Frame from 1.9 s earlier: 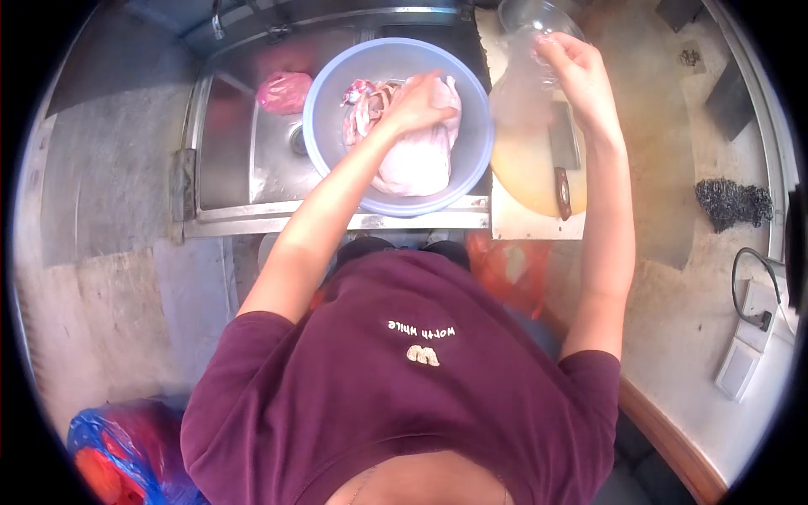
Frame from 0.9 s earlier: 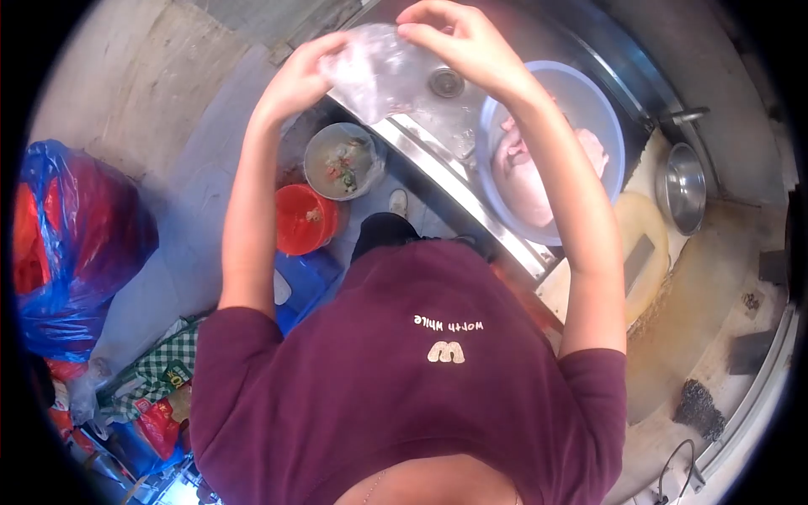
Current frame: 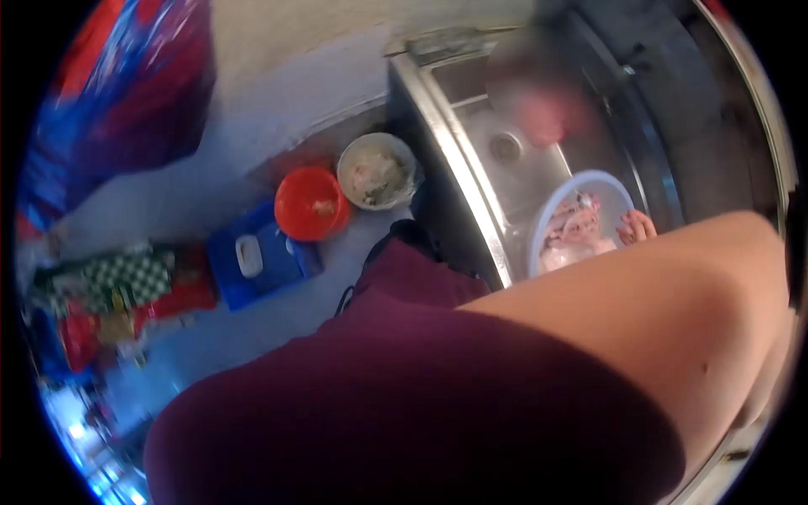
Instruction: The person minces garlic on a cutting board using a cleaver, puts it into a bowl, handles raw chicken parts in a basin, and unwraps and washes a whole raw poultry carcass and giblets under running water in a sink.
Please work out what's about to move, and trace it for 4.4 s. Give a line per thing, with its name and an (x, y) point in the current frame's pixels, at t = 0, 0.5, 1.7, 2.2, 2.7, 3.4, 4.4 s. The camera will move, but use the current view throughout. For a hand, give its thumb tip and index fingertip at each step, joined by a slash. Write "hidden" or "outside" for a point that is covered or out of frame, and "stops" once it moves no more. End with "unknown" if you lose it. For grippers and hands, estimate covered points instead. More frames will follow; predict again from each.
blue plastic basin: (583, 234) (663, 292) (587, 249) (595, 242) stops
whole raw poultry carcass: (578, 255) hidden (586, 256) (608, 258) (612, 257) (615, 252) (600, 254)
left hand: (638, 244)/(642, 233) (666, 361)/(668, 359) (592, 185)/(608, 170) (612, 178)/(624, 168) stops
right hand: (629, 215)/(625, 208) (640, 290)/(637, 284) (615, 261)/(596, 257) (635, 256)/(616, 264) (635, 252)/(625, 262) (653, 249)/(655, 253) (629, 230)/(634, 223)

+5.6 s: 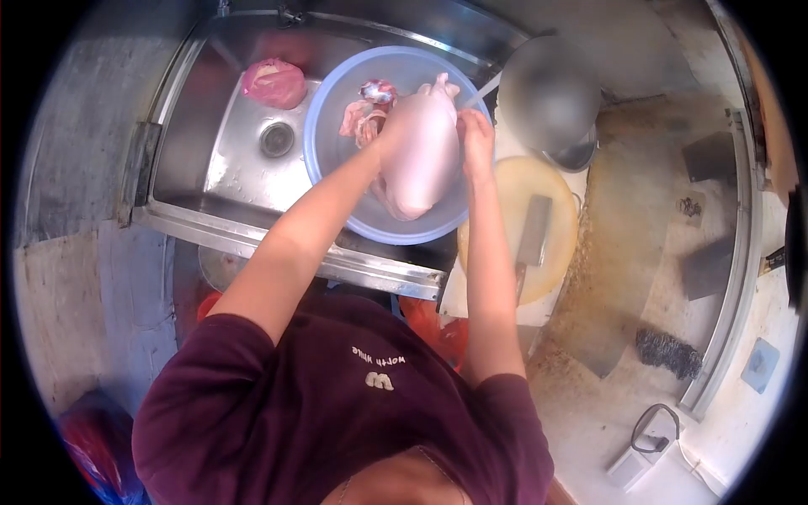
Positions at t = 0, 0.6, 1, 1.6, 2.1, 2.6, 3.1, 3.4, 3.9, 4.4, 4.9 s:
whole raw poultry carcass: (422, 149) (426, 154) (434, 160) (421, 152) stops
red and silvery poultry gizzard: (377, 92) (377, 92) (377, 92) (370, 98) (395, 87) stops
left hand: (447, 100)/(446, 92) (441, 113)/(424, 94) (482, 99)/(477, 97) (377, 108)/(372, 96) (468, 105)/(464, 105) (487, 106)/(485, 107) (361, 74)/(358, 46) (349, 75)/(342, 56) stops
right hand: (460, 112)/(456, 107) (449, 158)/(442, 151) (452, 168)/(457, 161) (458, 82)/(449, 92) (473, 99)/(471, 117) (492, 106)/(497, 107) (490, 75)/(492, 80) (491, 76)/(488, 79) (500, 110)/(502, 114) (473, 198)/(469, 211) (465, 206)/(466, 202)

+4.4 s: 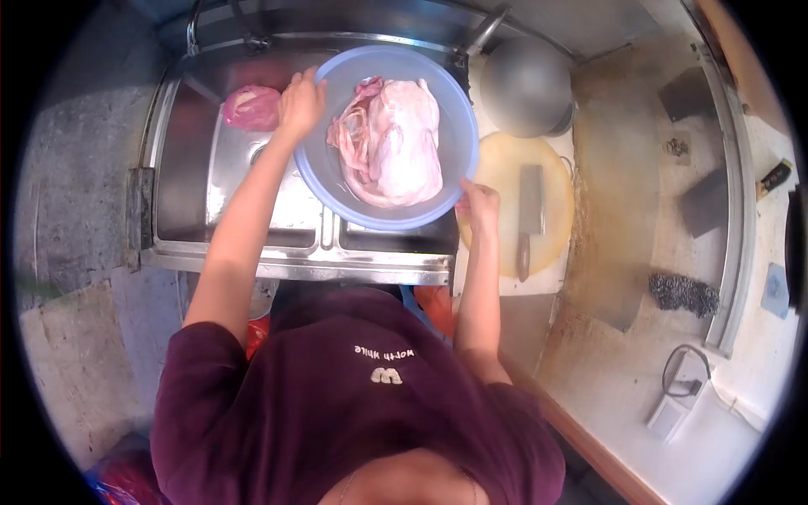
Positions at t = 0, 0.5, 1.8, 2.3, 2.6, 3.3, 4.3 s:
blue plastic basin: (386, 136) (387, 140) (469, 207) (458, 205) (454, 204) (448, 203) (436, 200)
whole raw poultry carcass: (404, 141) (404, 141) (463, 210) (449, 208) (443, 206) (435, 200) hidden
left hand: (323, 81)/(313, 68) (317, 83)/(310, 70) (436, 152)/(406, 124) (439, 152)/(411, 131) (436, 153)/(410, 136) (430, 150)/(414, 142) unknown
right hand: (463, 178)/(462, 192) (456, 187)/(457, 183) (529, 252)/(520, 257) (502, 245)/(493, 250) (488, 244)/(479, 248) (471, 227)/(456, 233) (458, 227)/(443, 230)

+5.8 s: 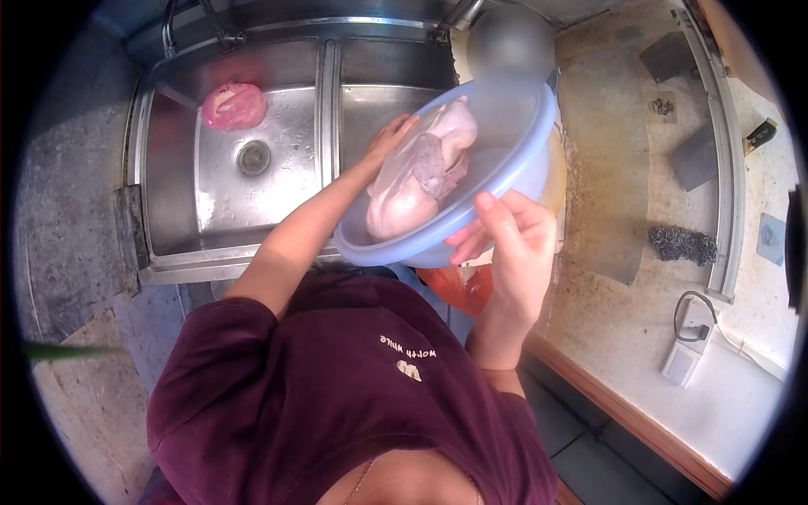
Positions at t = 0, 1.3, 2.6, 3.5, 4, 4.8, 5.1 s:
blue plastic basin: (447, 172) (360, 146) (350, 148) stops
whole raw poultry carcass: (422, 170) (370, 157) stops
raw poultry intestines: hidden (295, 126) hidden (313, 124) (343, 71) (345, 48) (337, 89)
left hand: (413, 119)/(406, 116) (303, 76)/(290, 61) (306, 134)/(305, 97) (307, 129)/(302, 114) (341, 23)/(347, 26) outside (336, 96)/(334, 80)
right hand: (479, 194)/(461, 203) (423, 201)/(418, 207) (414, 198)/(411, 207) stops

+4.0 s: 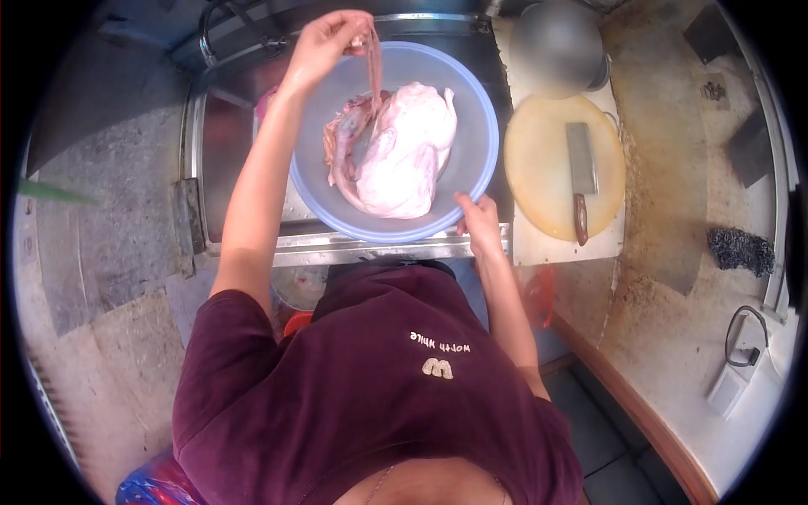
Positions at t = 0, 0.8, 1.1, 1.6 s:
raw poultry intestines: (374, 66) (363, 43) (381, 84) (380, 87)
left hand: (363, 20)/(371, 23) outside (380, 92)/(378, 76) (362, 104)/(350, 104)

